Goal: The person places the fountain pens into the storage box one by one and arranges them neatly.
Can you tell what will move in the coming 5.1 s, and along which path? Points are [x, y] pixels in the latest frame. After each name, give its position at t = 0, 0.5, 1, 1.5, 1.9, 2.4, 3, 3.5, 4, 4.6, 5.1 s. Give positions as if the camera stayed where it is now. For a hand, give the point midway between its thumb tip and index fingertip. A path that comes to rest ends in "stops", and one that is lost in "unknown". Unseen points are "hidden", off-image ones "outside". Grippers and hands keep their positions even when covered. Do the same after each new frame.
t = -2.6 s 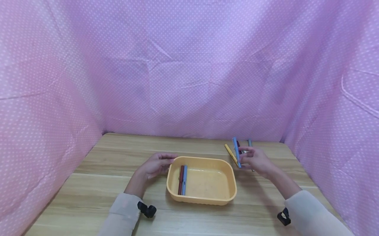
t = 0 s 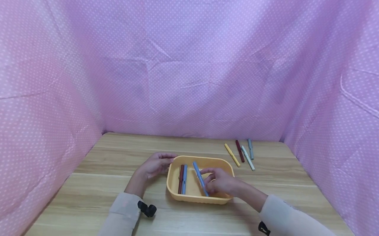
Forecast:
blue fountain pen: [200, 179] [196, 181] [193, 182] [189, 180] stops
right hand: [201, 183] [197, 186] [193, 185] [188, 185] [187, 185] [187, 186] [190, 183] [196, 178] [199, 171] [208, 162] [217, 158]

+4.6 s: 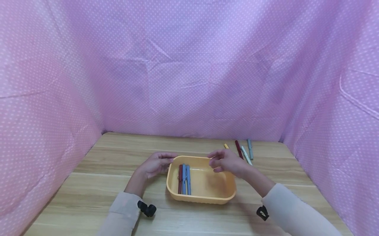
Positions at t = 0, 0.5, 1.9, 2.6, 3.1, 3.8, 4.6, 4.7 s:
right hand: [209, 162] [218, 158] [241, 154] [251, 157] [252, 159] [249, 161] stops

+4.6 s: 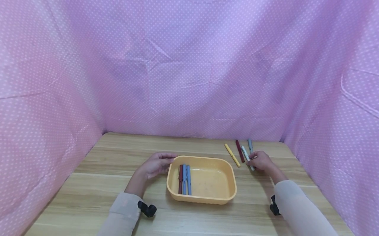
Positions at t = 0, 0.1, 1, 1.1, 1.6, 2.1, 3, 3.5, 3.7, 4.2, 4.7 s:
pale mint fountain pen: [248, 158] [248, 158] [248, 158] [248, 158] [248, 157] [249, 153] [243, 146] [237, 146] [234, 146] [228, 149] [222, 154]
right hand: [248, 163] [248, 163] [249, 163] [249, 163] [250, 161] [252, 158] [245, 152] [239, 152] [237, 152] [231, 155] [225, 160]

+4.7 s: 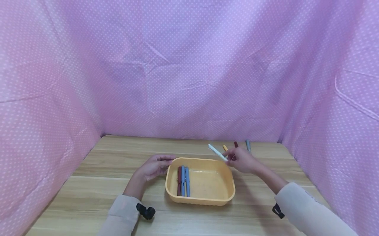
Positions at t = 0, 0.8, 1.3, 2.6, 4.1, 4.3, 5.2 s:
pale mint fountain pen: [220, 155] [211, 163] [208, 167] [198, 178] [196, 183] [195, 183] [193, 183]
right hand: [224, 161] [216, 169] [212, 175] [202, 187] [195, 191] [194, 191] [190, 190]

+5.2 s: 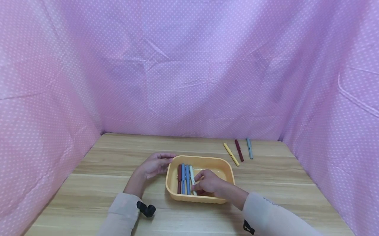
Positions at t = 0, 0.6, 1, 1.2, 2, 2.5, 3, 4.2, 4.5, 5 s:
right hand: [191, 188] [192, 187] [192, 186] [194, 184] [203, 174] [213, 162] [225, 155] [246, 149] [248, 150] [252, 150]

